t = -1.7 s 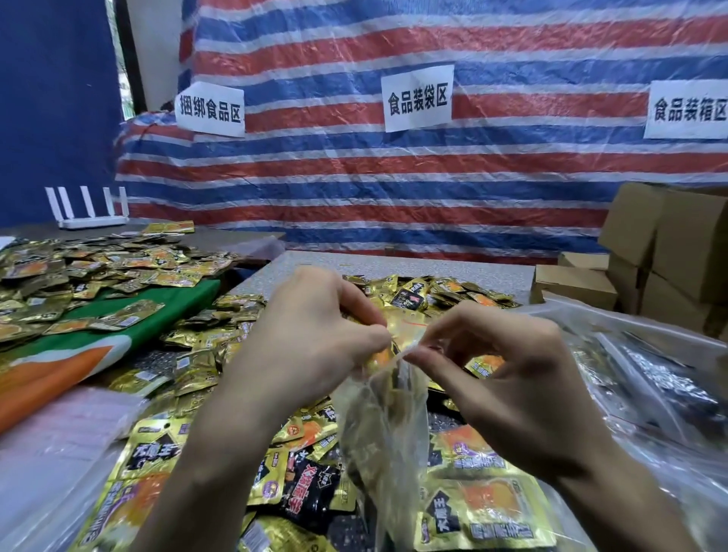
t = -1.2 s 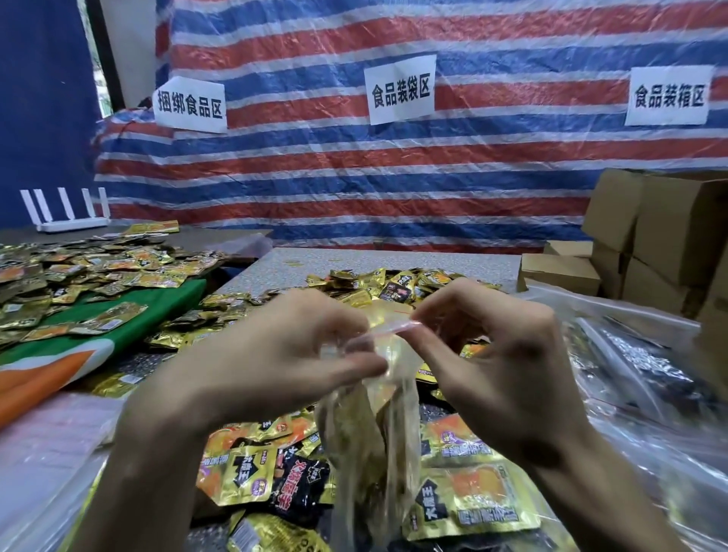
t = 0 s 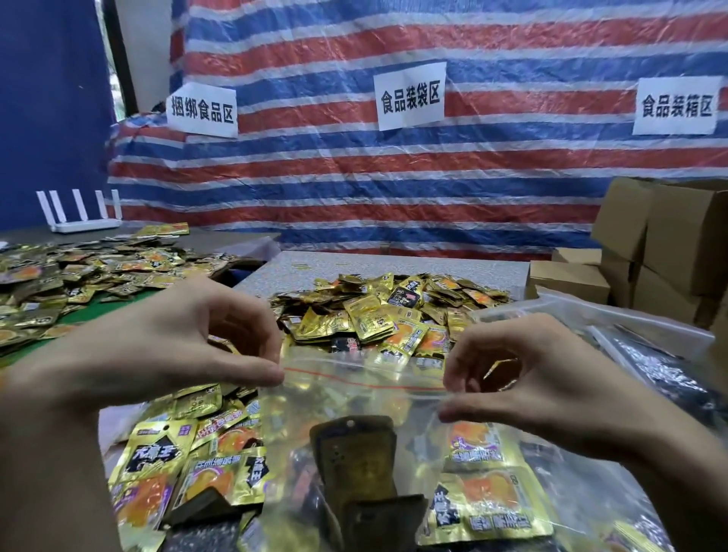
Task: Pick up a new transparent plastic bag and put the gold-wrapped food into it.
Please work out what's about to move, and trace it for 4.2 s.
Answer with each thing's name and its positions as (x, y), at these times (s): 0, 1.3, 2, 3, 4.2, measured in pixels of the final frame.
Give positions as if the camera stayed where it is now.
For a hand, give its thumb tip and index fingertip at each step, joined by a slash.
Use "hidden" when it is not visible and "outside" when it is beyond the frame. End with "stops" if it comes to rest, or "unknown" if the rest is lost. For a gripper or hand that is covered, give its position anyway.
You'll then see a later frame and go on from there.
clear zip bag with gold snack packets: (355, 455) (337, 460) (324, 494) (313, 532) (336, 528)
left hand: (283, 374)/(277, 366) (291, 348)/(282, 329) (282, 393)/(278, 409) (216, 398)/(231, 421) (252, 378)/(262, 397)
right hand: (433, 418)/(449, 399) (291, 361)/(298, 331) (271, 393)/(274, 393) (371, 438)/(383, 447) (473, 464)/(495, 481)

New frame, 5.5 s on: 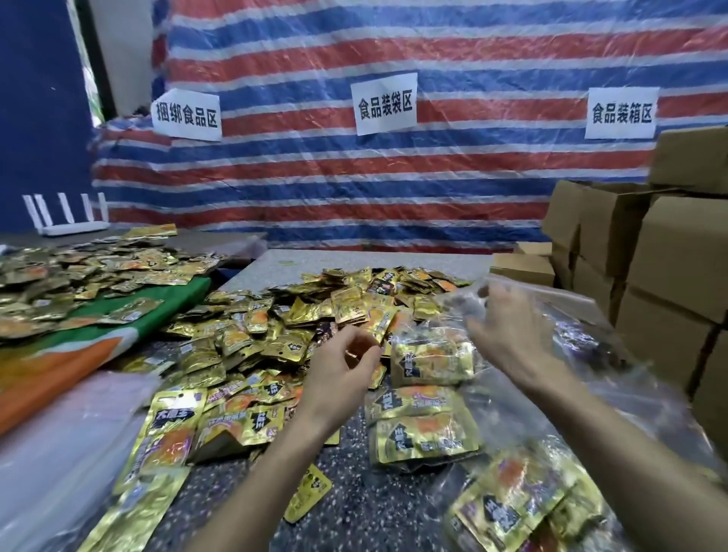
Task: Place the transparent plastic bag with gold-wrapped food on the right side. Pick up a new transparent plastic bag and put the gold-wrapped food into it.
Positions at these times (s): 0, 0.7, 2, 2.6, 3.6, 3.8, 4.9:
clear zip bag: hidden outside (337, 402) (368, 405) (348, 372) (349, 374) (343, 382)
bundle of gold snack packets: hidden hidden hidden hidden (287, 346) (284, 346) (325, 316)
left hand: (380, 344)/(382, 344) (93, 442)/(79, 439) (358, 457)/(368, 435) (325, 378)/(336, 420) (307, 364)/(302, 330) (297, 353)/(300, 327) (329, 273)/(327, 285)
right hand: (472, 310)/(481, 301) (413, 420)/(399, 410) (379, 403)/(374, 419) (408, 407)/(425, 421) (367, 349)/(374, 364) (365, 352)/(373, 366) (339, 362)/(343, 361)

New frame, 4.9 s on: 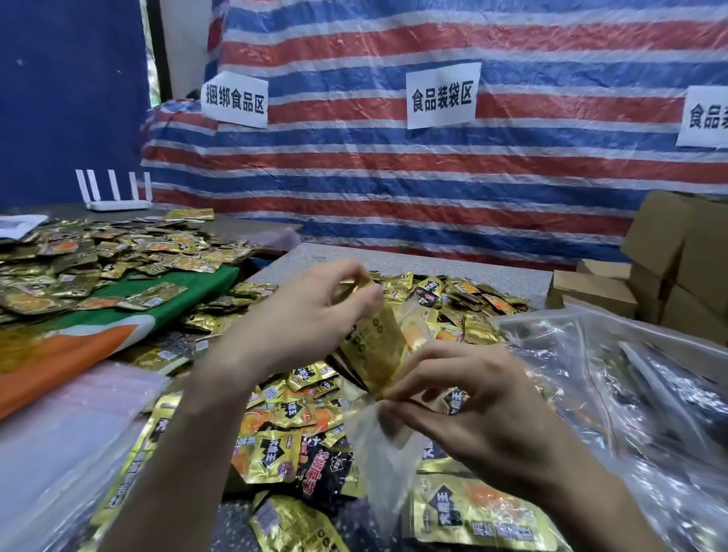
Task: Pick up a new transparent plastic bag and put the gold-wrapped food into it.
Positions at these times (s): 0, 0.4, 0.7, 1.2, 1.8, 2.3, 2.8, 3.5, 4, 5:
clear zip bag: (389, 444) (377, 406) (411, 408) (376, 412) (377, 414) (371, 424) (389, 405) (381, 415) (383, 404) (371, 385)
bundle of gold snack packets: (370, 341) (371, 447) (404, 465) (366, 464) (371, 466) (366, 471) (392, 470) (382, 473) (382, 468) (367, 447)
bundle of gold snack packets: hidden hidden hidden (300, 359) (308, 323) (354, 308) (390, 441) (383, 450) (392, 449) (379, 427)
left hand: (380, 283)/(375, 299) (388, 317)/(383, 296) (310, 265)/(307, 267) (330, 372)/(312, 335) (307, 318)/(305, 290) (359, 284)/(350, 239) (363, 253)/(380, 266) (362, 335)/(384, 324) (350, 291)/(352, 291) (329, 284)/(325, 283)
right hand: (385, 411)/(391, 412) (406, 379)/(412, 381) (441, 362)/(443, 355) (414, 381)/(419, 380) (415, 384)/(422, 384) (405, 389)/(409, 388) (438, 375)/(445, 376) (402, 432)/(421, 403) (462, 375)/(443, 364) (467, 341)/(457, 319)

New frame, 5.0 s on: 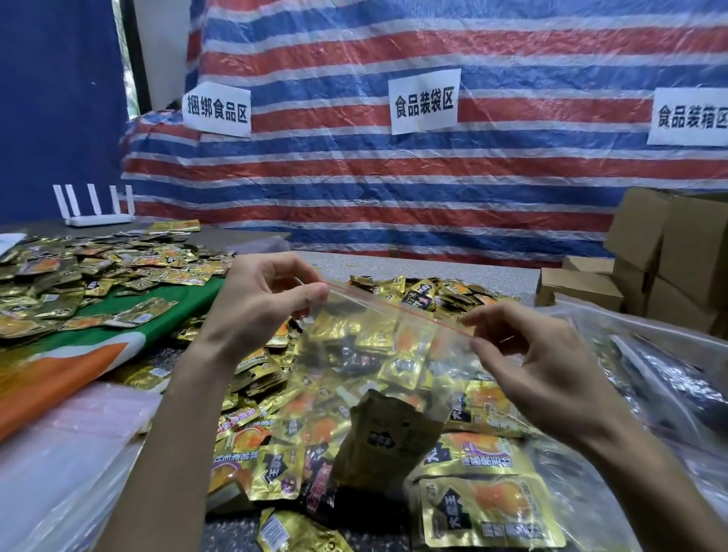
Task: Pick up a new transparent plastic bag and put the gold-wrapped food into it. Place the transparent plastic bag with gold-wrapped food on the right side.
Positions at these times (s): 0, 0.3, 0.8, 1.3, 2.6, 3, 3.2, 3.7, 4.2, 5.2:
clear zip bag: (375, 393) (377, 401) (362, 401) (356, 397) (386, 401) (401, 399) (415, 400) (557, 481) (542, 505) (534, 525)
bundle of gold snack packets: (375, 455) (370, 463) (365, 460) (355, 461) (382, 470) (396, 472) (412, 474) outside outside hidden
bundle of gold snack packets: (387, 435) (386, 447) (372, 448) (362, 451) (397, 462) (416, 466) (432, 467) (562, 550) (571, 542) (566, 534)
left hand: (328, 293)/(324, 293) (355, 300)/(353, 298) (355, 296)/(355, 298) (359, 286)/(358, 291) (356, 286)/(361, 291) (366, 291)/(372, 292) (372, 284)/(374, 286) (513, 317)/(513, 326) (536, 381)/(527, 359) (70, 466)/(20, 531)
right hand: (468, 344)/(457, 322) (387, 315)/(390, 272) (356, 296)/(356, 297) (365, 303)/(368, 307) (496, 394)/(496, 404) (522, 415)/(520, 422) (545, 427)/(542, 435) (709, 478)/(722, 493) (582, 405)/(584, 383) (436, 488)/(424, 476)

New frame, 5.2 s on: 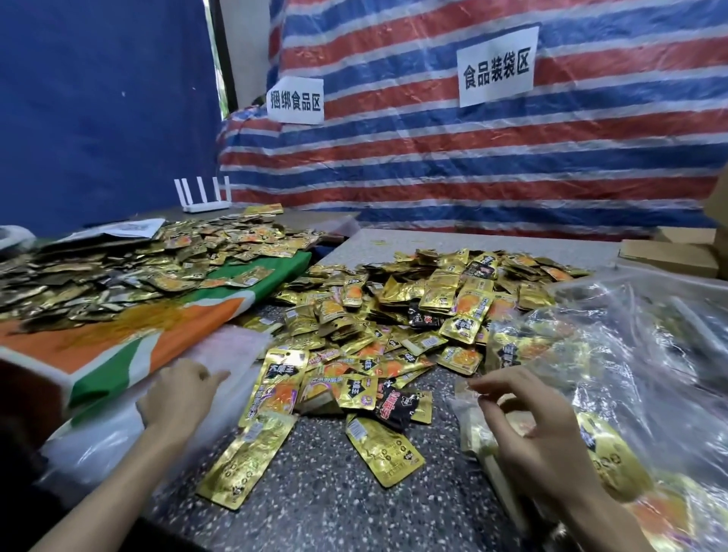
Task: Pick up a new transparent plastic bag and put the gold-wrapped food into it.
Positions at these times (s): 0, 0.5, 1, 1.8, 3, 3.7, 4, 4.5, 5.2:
clear zip bag: (159, 404) (347, 330) (393, 392) (448, 358) (503, 380) (485, 397) (478, 390) (471, 360) (482, 357)
black and gold snack packet bundle: (423, 319) (423, 319) hidden hidden (434, 265) (428, 302) (438, 311) (473, 378) (490, 392)
left hand: (224, 370)/(203, 402) (351, 353)/(353, 343) (414, 407)/(419, 430) (423, 316)/(426, 329) (408, 245)/(412, 269) (408, 249)/(398, 279) (433, 274)/(424, 306) (440, 248)/(436, 230) (421, 325)/(413, 319)
right hand: (481, 403)/(469, 388) (449, 319)/(437, 371) (435, 382)/(440, 390) (490, 336)/(485, 354) (515, 347)/(501, 361) (471, 369)/(449, 368) (453, 354)/(440, 352) (506, 330)/(501, 337) (509, 334)/(501, 340)

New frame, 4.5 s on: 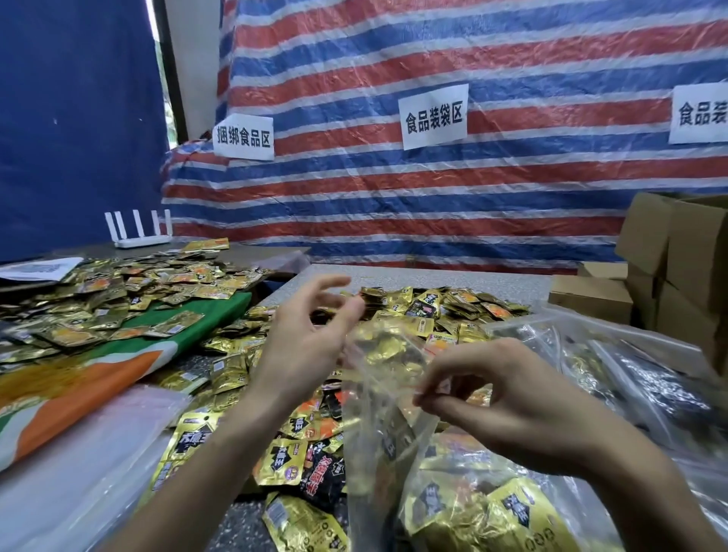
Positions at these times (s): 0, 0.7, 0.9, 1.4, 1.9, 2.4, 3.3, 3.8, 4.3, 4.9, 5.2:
clear zip bag: (384, 438) (398, 433) (399, 436) (389, 446) (380, 470) (365, 480) (353, 475) (325, 462) (341, 470) (340, 503) (341, 517)
black and gold snack packet bundle: (387, 461) (407, 475) (405, 482) (394, 494) (380, 523) (375, 551) outside (340, 545) outside outside outside
bundle of gold snack packets: hidden (347, 368) (346, 328) (322, 297) (335, 369) (365, 486) (352, 533) (305, 499) (303, 517) (307, 532) outside
left hand: (358, 303)/(355, 283) (360, 374)/(352, 367) (345, 345)/(333, 337) (308, 288)/(298, 295) (349, 340)/(331, 341) (403, 341)/(375, 385) (304, 399)/(294, 405) (258, 369)/(263, 334) (264, 379)/(260, 350) (308, 396)/(311, 395) (345, 409)/(337, 408)
right hand: (423, 399)/(417, 409) (427, 403)/(418, 411) (437, 405)/(415, 411) (412, 401)/(403, 401) (401, 404)/(389, 404) (390, 400)/(382, 404) (416, 412)/(405, 402) (415, 399)/(411, 388) (429, 396)/(414, 392) (325, 435)/(335, 367) (356, 433)/(351, 427)

